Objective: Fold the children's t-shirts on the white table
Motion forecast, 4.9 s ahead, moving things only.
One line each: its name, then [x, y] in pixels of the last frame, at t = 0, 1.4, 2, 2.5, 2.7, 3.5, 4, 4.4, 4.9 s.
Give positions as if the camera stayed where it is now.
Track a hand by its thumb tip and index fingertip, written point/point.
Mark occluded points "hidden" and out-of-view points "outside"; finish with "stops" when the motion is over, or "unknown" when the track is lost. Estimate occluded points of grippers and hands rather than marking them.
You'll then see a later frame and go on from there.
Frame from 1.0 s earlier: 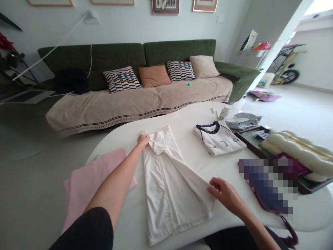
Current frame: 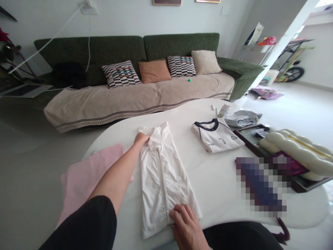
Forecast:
white t-shirt with rainbow print: [165, 177] [160, 177] [162, 179] [162, 186] [161, 190] [161, 198] [163, 213] [165, 179] [163, 174]
left hand: [151, 138]/[148, 139] [170, 149]/[165, 138] [168, 151]/[163, 138] [169, 149]/[163, 136] [171, 153]/[165, 140] outside/[160, 245] [136, 236]/[152, 229] [149, 163]/[152, 161] [156, 153]/[156, 143]
right hand: [179, 226]/[170, 219] [170, 206]/[165, 188] [161, 136]/[166, 131] [165, 179]/[169, 162] [173, 244]/[173, 208] outside/[180, 237] [200, 227]/[185, 225] [175, 159]/[168, 156] [169, 150]/[168, 142]

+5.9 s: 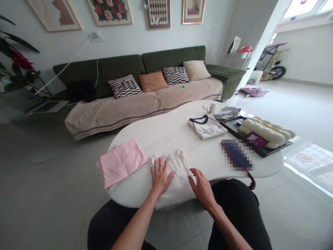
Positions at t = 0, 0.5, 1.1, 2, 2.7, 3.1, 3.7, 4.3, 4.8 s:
white t-shirt with rainbow print: [173, 178] [171, 175] [172, 165] [175, 161] [181, 161] [205, 141] [213, 119] [209, 122] [206, 124]
left hand: [172, 172]/[166, 160] [179, 164]/[179, 160] [164, 191]/[171, 189] [166, 176]/[162, 166] [163, 172]/[162, 170] [173, 149]/[174, 147] [204, 128]/[201, 126] [205, 142]/[203, 139] [133, 170]/[133, 162]
right hand: [188, 177]/[187, 172] [182, 172]/[179, 167] [174, 179]/[171, 174] [186, 169]/[186, 158] [186, 170]/[188, 173] [207, 141]/[205, 142] unknown

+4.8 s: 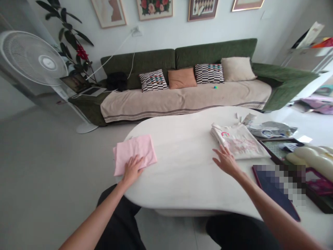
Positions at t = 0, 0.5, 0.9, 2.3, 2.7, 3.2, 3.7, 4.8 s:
pink t-shirt: [135, 153] [147, 169] [146, 170] [167, 148] [185, 142] [181, 166] stops
light grey-white t-shirt: hidden [119, 161] hidden [114, 184] [114, 184] [131, 164] [131, 154] [133, 152]
left hand: [142, 167]/[144, 159] [143, 173]/[148, 168] [140, 151]/[142, 151] [115, 81]/[109, 89] [138, 160]/[138, 159] [141, 172]/[142, 163] [138, 157]/[138, 150] [169, 144]/[168, 138]
right hand: [215, 158]/[213, 150] [168, 166]/[166, 160] [158, 161]/[155, 155] [239, 67]/[243, 72] [253, 166]/[249, 165] [210, 196]/[206, 184] [197, 198]/[197, 183] [195, 144]/[195, 139]

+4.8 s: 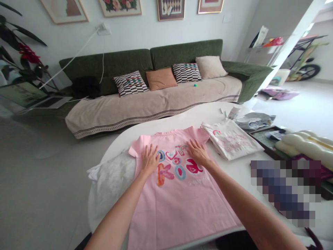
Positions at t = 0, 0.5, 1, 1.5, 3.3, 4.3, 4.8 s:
pink t-shirt: [178, 182] [180, 181] [178, 179] [178, 178] [185, 179] [190, 176] [187, 180]
left hand: [159, 156]/[157, 147] [154, 149]/[153, 144] [157, 144]/[154, 136] [157, 141]/[152, 136] [137, 138]/[136, 135] [151, 135]/[153, 131] [150, 134]/[149, 136]
right hand: [189, 150]/[187, 143] [190, 145]/[191, 140] [183, 137]/[184, 131] [183, 136]/[185, 130] [163, 225]/[163, 226] [177, 226]/[181, 214] unknown

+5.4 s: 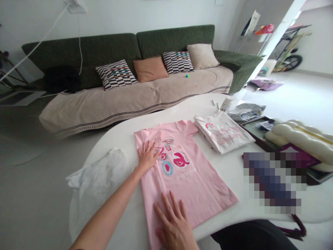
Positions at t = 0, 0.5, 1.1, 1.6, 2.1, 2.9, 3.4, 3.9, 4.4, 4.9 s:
pink t-shirt: [178, 175] [177, 186] [175, 187] [171, 190] [168, 189] [167, 181] [165, 190] [163, 192] [164, 209] [165, 192]
left hand: [159, 150]/[156, 142] [160, 157]/[158, 147] [153, 154]/[153, 145] [152, 149]/[153, 149] [146, 146]/[145, 145] [179, 140]/[173, 131] [166, 158]/[166, 147] outside/[171, 238] outside [141, 179]/[149, 170]
right hand: [164, 227]/[155, 204] [189, 176]/[190, 166] [169, 137]/[171, 132] [213, 214]/[207, 203] outside/[184, 242] [186, 216]/[179, 197] [182, 216]/[174, 198] [183, 227]/[176, 204] outside/[193, 248] [187, 174]/[180, 174]

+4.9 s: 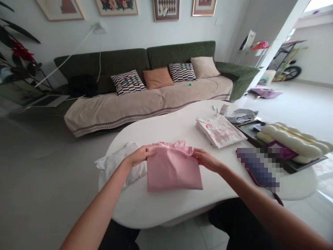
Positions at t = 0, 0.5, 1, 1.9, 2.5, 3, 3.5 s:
pink t-shirt: [174, 167] [172, 162] [172, 162] [172, 164] [172, 163] [171, 161] [171, 160]
left hand: [157, 157]/[162, 153] [157, 145]/[157, 144] [157, 145]/[157, 146] [155, 148]/[155, 148] [164, 150]/[164, 142] [173, 158]/[174, 150] [173, 158]/[174, 151]
right hand: [190, 155]/[185, 157] [186, 147]/[184, 147] unknown

